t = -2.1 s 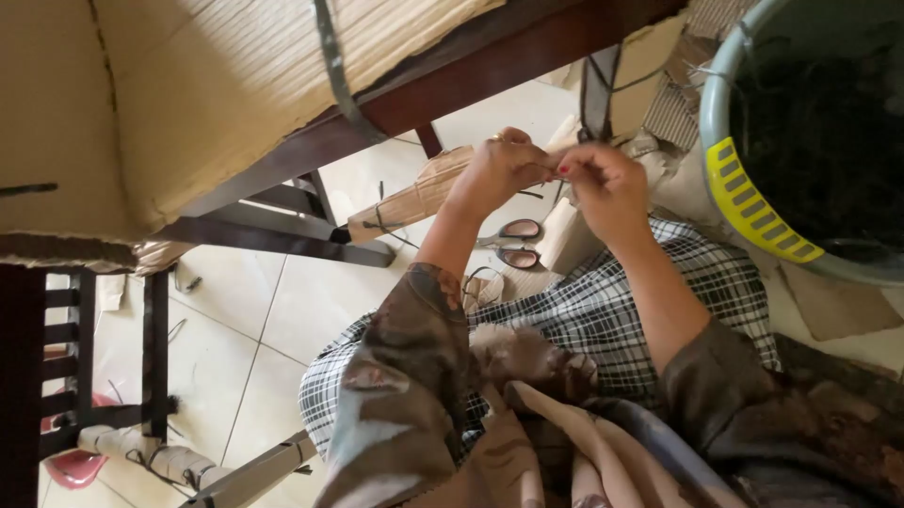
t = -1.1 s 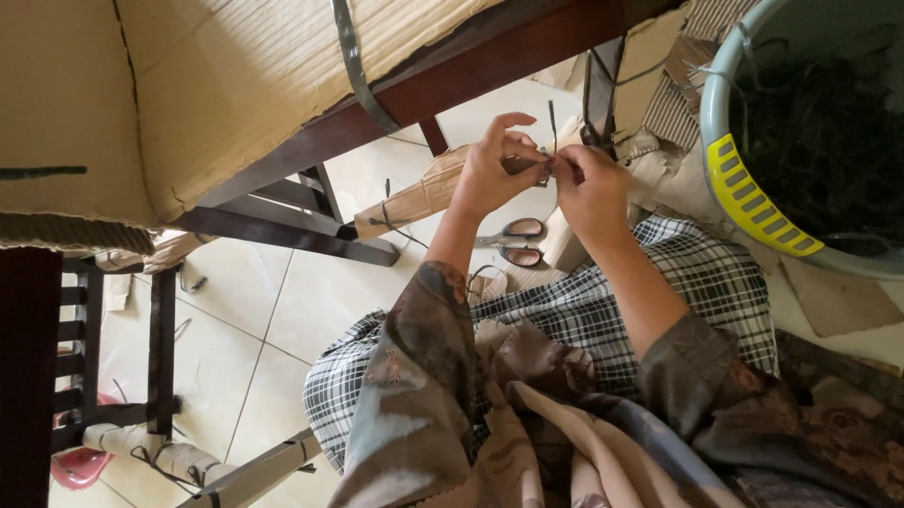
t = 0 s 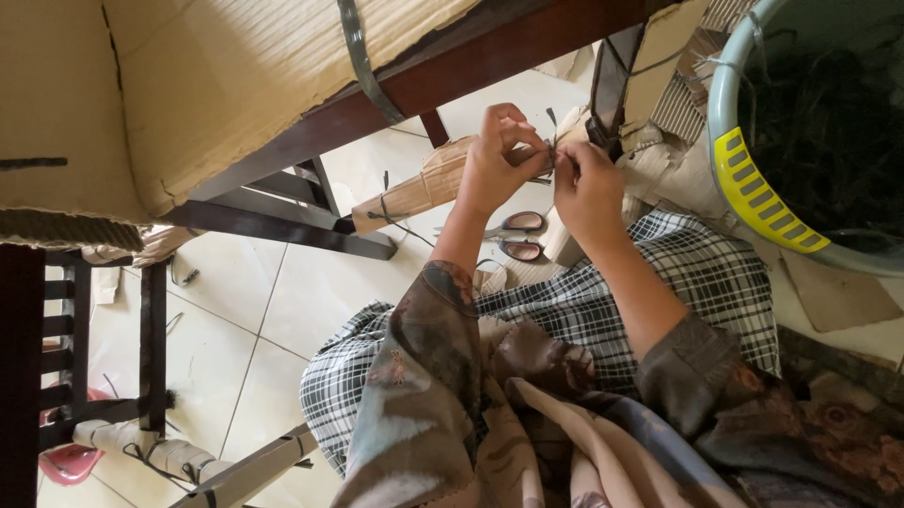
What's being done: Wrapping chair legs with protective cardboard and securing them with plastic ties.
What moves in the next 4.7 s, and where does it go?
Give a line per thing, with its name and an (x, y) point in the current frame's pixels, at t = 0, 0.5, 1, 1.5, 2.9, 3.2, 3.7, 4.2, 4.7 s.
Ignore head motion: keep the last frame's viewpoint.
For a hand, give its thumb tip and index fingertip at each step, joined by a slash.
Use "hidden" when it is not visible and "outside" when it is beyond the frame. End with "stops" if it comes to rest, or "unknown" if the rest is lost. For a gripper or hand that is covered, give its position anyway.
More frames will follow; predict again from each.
dark wooden chair with cardboard-covered seat: (367, 106) (367, 106) (367, 106) (367, 106) (323, 123) (345, 120) (364, 115) (393, 106) (418, 103)
short black plastic tie: (552, 150) (554, 149) (550, 155) (531, 143) stops
left hand: (547, 157)/(524, 119) (551, 163)/(536, 117) (541, 158)/(522, 130) (531, 243)/(525, 188) (314, 238)/(301, 220) (316, 238)/(302, 218) (371, 238)/(358, 218) (404, 235)/(376, 216) (432, 231)/(402, 222)
right hand: (559, 152)/(557, 156) (558, 155)/(557, 159) (570, 170)/(568, 170) (534, 231)/(541, 228) (493, 196)/(485, 172) (504, 172)/(492, 164) (552, 129)/(526, 118) (476, 196)/(495, 154) (490, 171)/(505, 133)

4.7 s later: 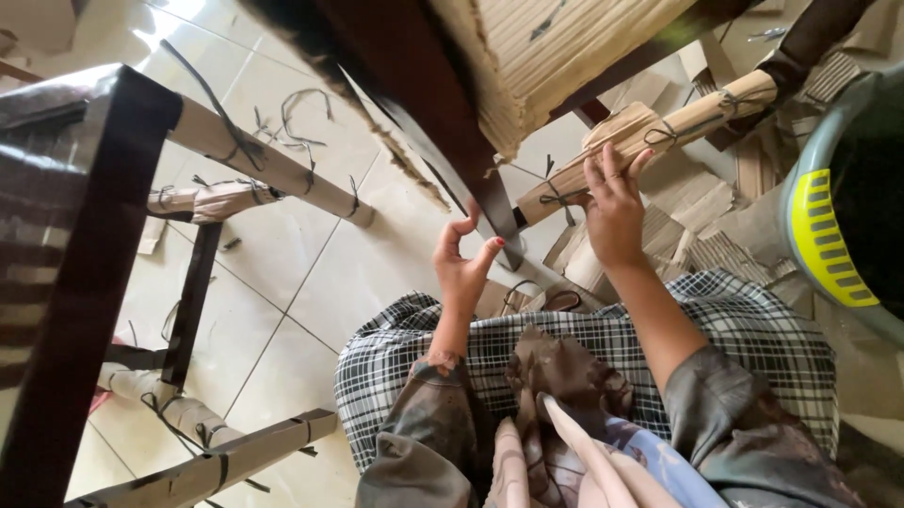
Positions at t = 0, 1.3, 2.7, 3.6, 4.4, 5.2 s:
dark wooden chair with cardboard-covered seat: (530, 113) (485, 159) stops
corrugated cardboard strip: hidden (739, 247) (690, 232) (545, 224) (513, 232) (510, 217)
left hand: (504, 239)/(474, 226) (615, 315)/(640, 309) (625, 255)/(616, 255) (494, 299)/(460, 227) (497, 244)/(456, 209) (479, 217)/(471, 203)
right hand: (563, 194)/(588, 160) (721, 273)/(746, 245) (673, 294)/(666, 280) (549, 224)/(562, 205) (539, 214)/(541, 197) (549, 193)/(551, 203)

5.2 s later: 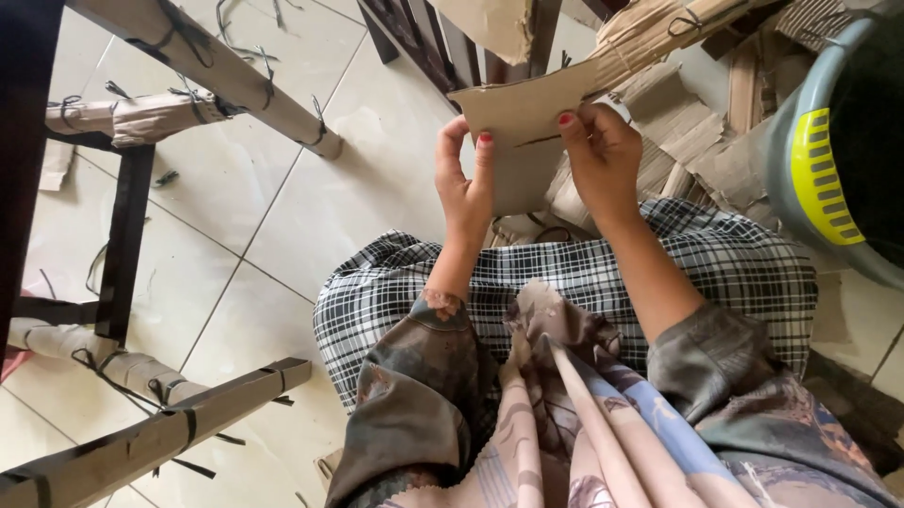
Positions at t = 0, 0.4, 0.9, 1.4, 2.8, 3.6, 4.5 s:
corrugated cardboard strip: (523, 138) (522, 161) (529, 243) (529, 243) (529, 243) (529, 243) (549, 185)
bunch of black plastic ties: hidden hidden hidden hidden (839, 160) (682, 215) (631, 165)
left hand: (488, 138)/(477, 122) (509, 173)/(448, 147) (647, 329)/(632, 285) (821, 276)/(851, 259) (810, 228)/(795, 193) (654, 281)/(653, 204) (496, 195)/(506, 190)
right hand: (567, 111)/(566, 124) (584, 146)/(598, 112) (646, 249)/(654, 218) (832, 252)/(844, 238) (897, 173)/(886, 145) (652, 221)/(648, 208) (641, 200)/(628, 150)

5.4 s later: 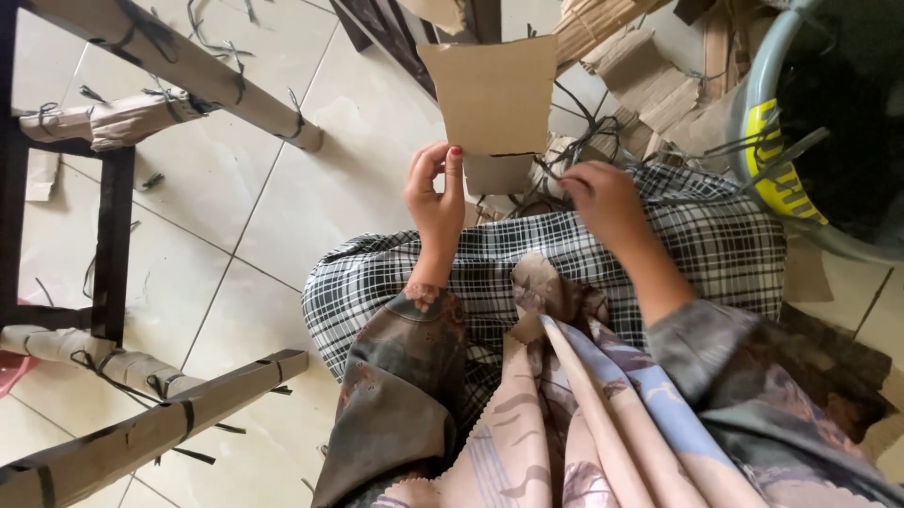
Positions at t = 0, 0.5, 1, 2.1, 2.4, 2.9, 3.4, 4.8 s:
corrugated cardboard strip: (492, 113) (492, 111) (488, 113) (487, 100) (514, 173) (542, 232) (566, 212) (566, 212)
bunch of black plastic ties: (593, 144) (582, 133) (581, 116) stops
long black plastic tie: hidden hidden (567, 104) outside outside outside (501, 35) (441, 101)
left hand: (454, 150)/(456, 146) (455, 147)/(456, 141) (455, 135)/(452, 130) (477, 112)/(465, 109) (482, 185)/(456, 190) (509, 295)/(502, 228) (437, 103)/(393, 65) (436, 170)/(409, 134)
right hand: (564, 178)/(558, 177) (613, 138)/(607, 87) (573, 93)/(571, 89) (685, 14)/(670, 19) (628, 18)/(625, 8) outside (526, 44)/(521, 33) (596, 130)/(585, 105)

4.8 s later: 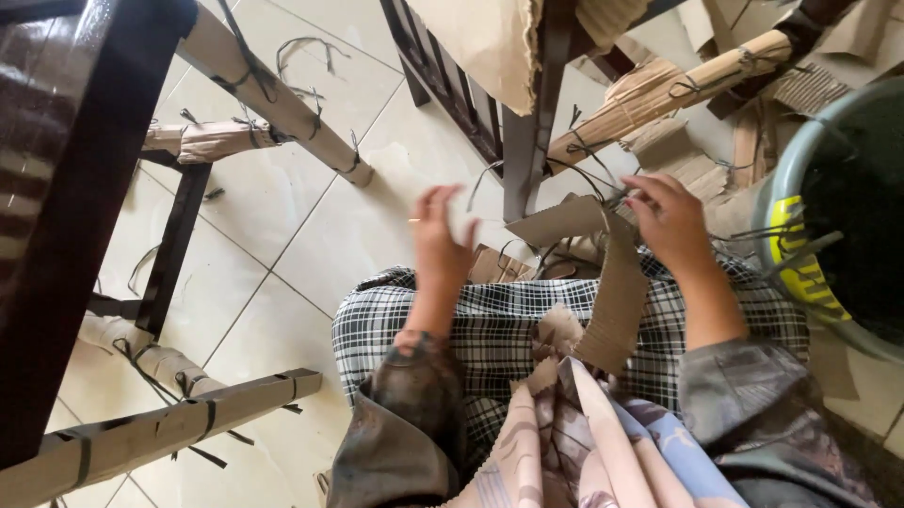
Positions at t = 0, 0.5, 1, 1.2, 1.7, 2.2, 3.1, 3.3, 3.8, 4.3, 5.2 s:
corrugated cardboard strip: (610, 275) (595, 308) (525, 257) (521, 200) (541, 172) (533, 170) (520, 158) (521, 161) (530, 155) (525, 150) (533, 161)
long black plastic tie: (494, 165) (494, 165) (494, 165) (494, 165) (494, 165) (485, 180) hidden hidden hidden hidden (536, 210)
left hand: (477, 219)/(458, 185) (604, 287)/(604, 293) (521, 212)/(522, 191) (510, 196)/(510, 186) (510, 176)/(489, 163) (510, 172)/(478, 166) (507, 175)/(480, 193) (502, 178)/(486, 188) (505, 174)/(504, 186) (520, 219)/(513, 219) (531, 198)/(548, 193)
right hand: (629, 203)/(621, 179) (622, 266)/(602, 243) (569, 254)/(576, 202) (570, 217)/(582, 198) (570, 194)/(586, 207) (561, 187)/(562, 202) (512, 190)/(532, 185) (510, 178)/(535, 187) (508, 180)/(543, 179) (505, 179)/(537, 171) (549, 242)/(537, 239)

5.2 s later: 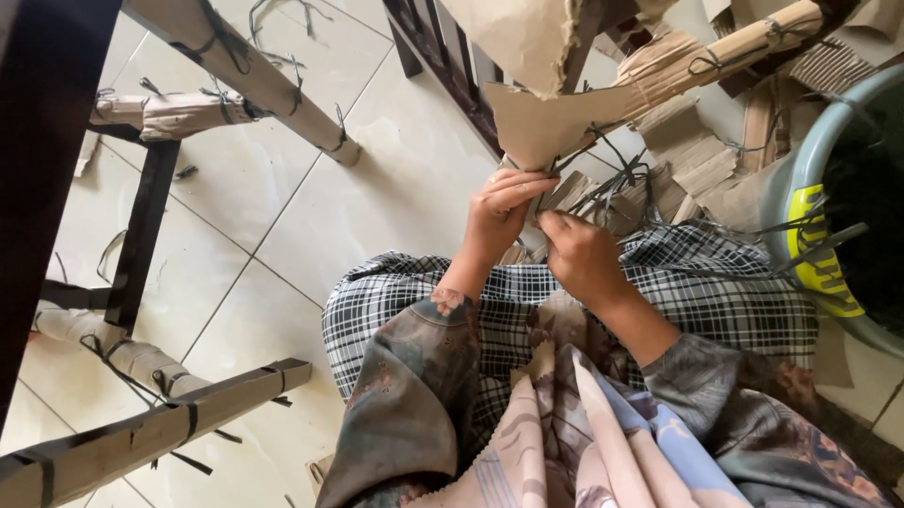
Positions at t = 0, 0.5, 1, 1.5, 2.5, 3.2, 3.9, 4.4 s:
long black plastic tie: (544, 198) (541, 174) (543, 177) (528, 173) (519, 172) (525, 164) (520, 166) (514, 155)
left hand: (536, 183)/(556, 178) (533, 183)/(543, 173) (527, 182)/(527, 151) (539, 189)/(515, 156) (504, 189)/(512, 197) (463, 176)/(480, 175) (476, 171)/(472, 170) (452, 151)/(451, 156)
right hand: (552, 228)/(539, 225) (560, 186)/(550, 169) (548, 187)/(539, 186) (546, 178)/(537, 181) (544, 180)/(540, 180) (575, 171)/(570, 174) (573, 181)/(569, 185) (565, 169)/(564, 181)

